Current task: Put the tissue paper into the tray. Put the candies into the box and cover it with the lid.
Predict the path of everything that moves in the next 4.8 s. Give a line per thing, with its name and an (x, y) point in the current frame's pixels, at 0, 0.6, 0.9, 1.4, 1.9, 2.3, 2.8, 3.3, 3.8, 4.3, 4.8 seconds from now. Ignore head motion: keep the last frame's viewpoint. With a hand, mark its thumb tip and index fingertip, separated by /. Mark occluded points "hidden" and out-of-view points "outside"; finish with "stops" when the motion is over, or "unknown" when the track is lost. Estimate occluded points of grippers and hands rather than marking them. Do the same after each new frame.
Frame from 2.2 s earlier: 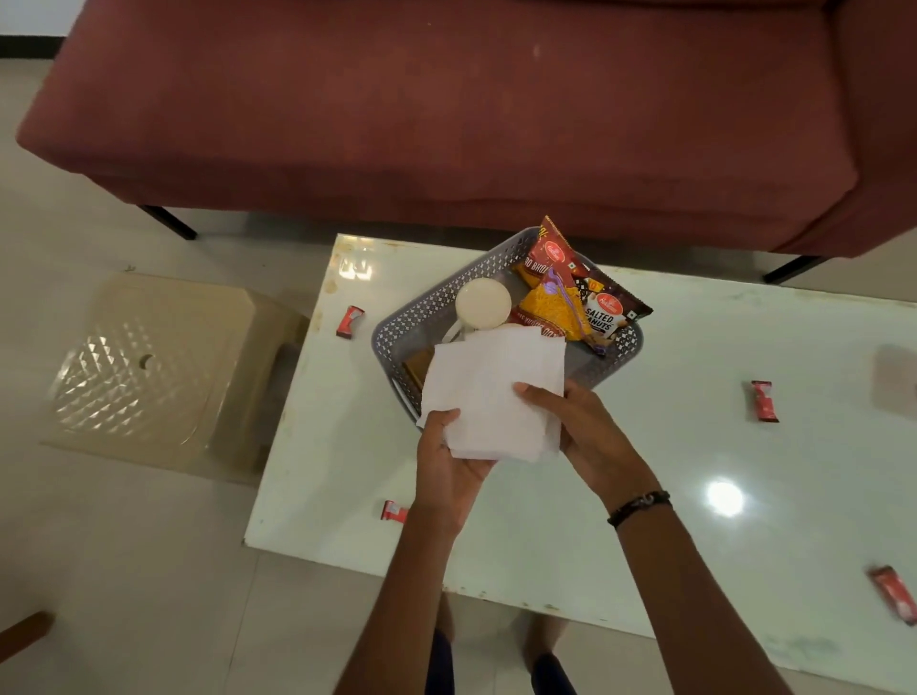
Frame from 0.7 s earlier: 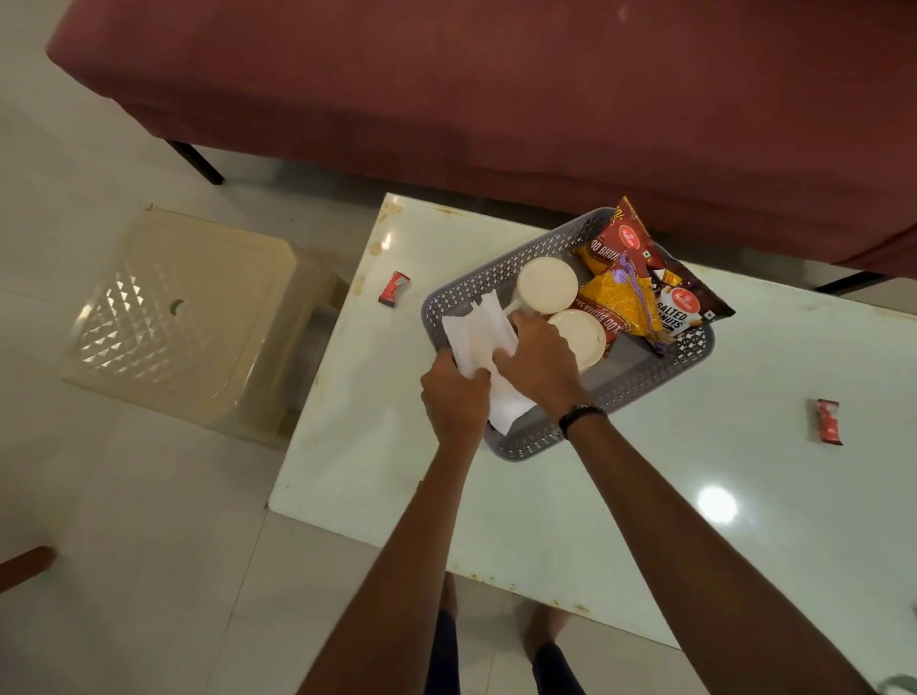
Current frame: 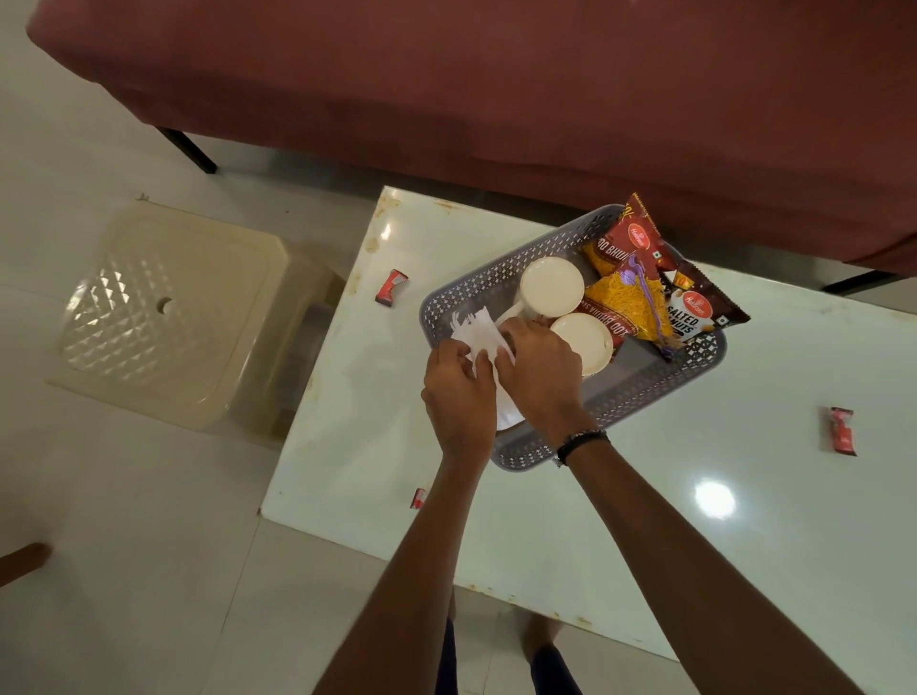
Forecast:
white tissue paper: (484, 358) (482, 372) (496, 396) stops
grey perforated tray: (573, 337) (573, 337) (573, 337) (572, 340) (641, 384) (734, 501) (698, 461) (700, 449) stops
left hand: (478, 353)/(470, 355) (480, 366)/(475, 371) (452, 374)/(437, 362) (460, 377)/(475, 383) (492, 373)/(505, 383) (583, 433)/(573, 445) (568, 415)/(566, 416) (561, 400)/(562, 393) (564, 397)/(563, 391) (834, 414)/(834, 391) outside
right hand: (504, 340)/(504, 322) (495, 356)/(495, 340) (645, 272)/(640, 268) (672, 270)/(668, 282) (793, 355)/(772, 350) (903, 519)/(880, 512) (848, 499)/(824, 488) (850, 492)/(829, 482) (877, 499)/(842, 490) outside outside

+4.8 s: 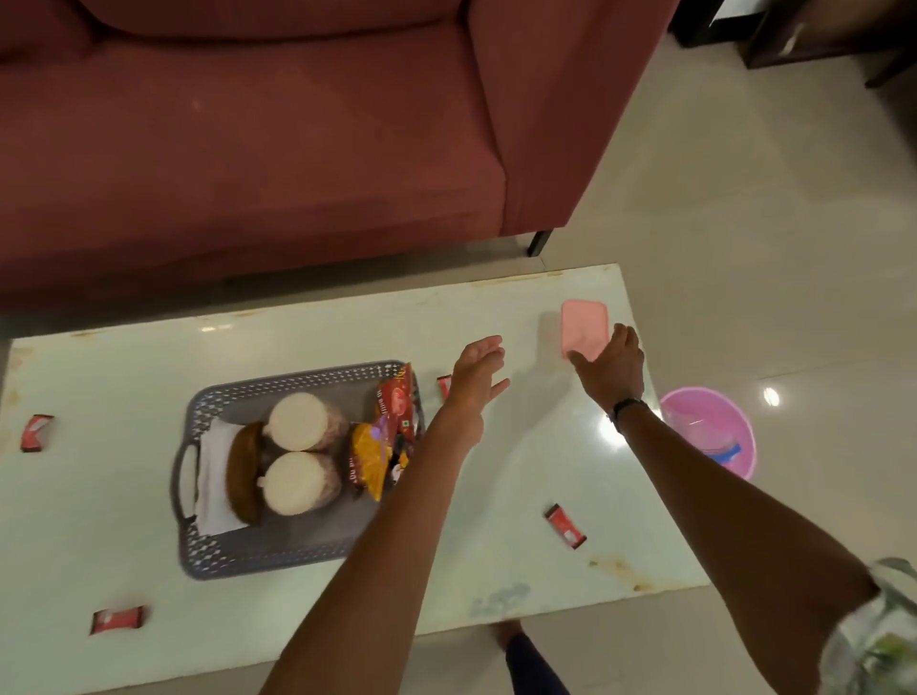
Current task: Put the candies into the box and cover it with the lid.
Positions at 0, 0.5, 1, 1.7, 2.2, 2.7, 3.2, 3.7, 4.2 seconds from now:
pink lid: (583, 330) (545, 368) (525, 438) (583, 436) (569, 416) stops
clear plastic box: (565, 338) (528, 378) (493, 450) (494, 438) (502, 432) stops
red wrapped candy: (566, 526) (566, 526) (566, 526) (566, 526) (566, 526) (557, 508) (500, 429) stops
red wrapped candy: (446, 387) (446, 387) (446, 387) (446, 387) (446, 387) (446, 387) (446, 388) (504, 423) (521, 438)
left hand: (501, 355)/(503, 342) (509, 402)/(502, 394) (489, 446)/(475, 446) (487, 451)/(482, 436) (482, 471)/(472, 456) (465, 459)/(453, 442) (452, 394)/(441, 387) (517, 424)/(503, 422) (361, 457)/(361, 450)
right hand: (572, 356)/(615, 335) (528, 400)/(566, 352) (509, 453)/(526, 423) (582, 440)/(574, 428) (579, 484)/(587, 471) (544, 493)/(554, 489) (537, 438)/(535, 433) (532, 424)/(527, 424) (393, 430)/(386, 429)

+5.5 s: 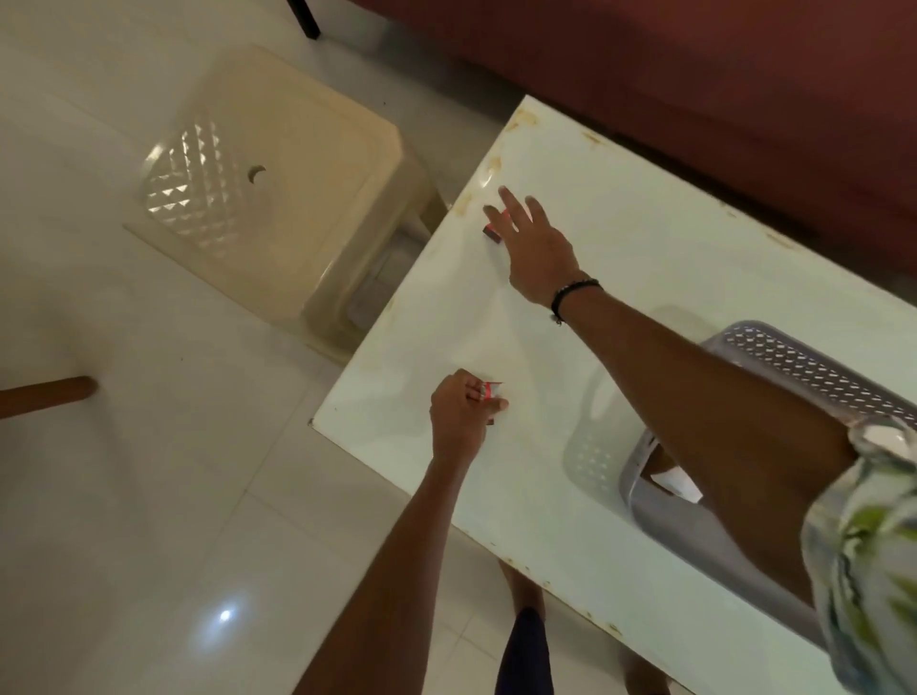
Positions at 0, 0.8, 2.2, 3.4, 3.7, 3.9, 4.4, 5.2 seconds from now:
red wrapped candy: (487, 397) (548, 416) hidden hidden hidden hidden hidden hidden
red wrapped candy: (497, 226) (606, 410) hidden hidden hidden hidden hidden hidden
left hand: (504, 405)/(490, 397) (565, 412)/(541, 416) outside outside outside outside outside outside
right hand: (528, 248)/(495, 205) (600, 409)/(588, 398) outside outside outside outside outside outside

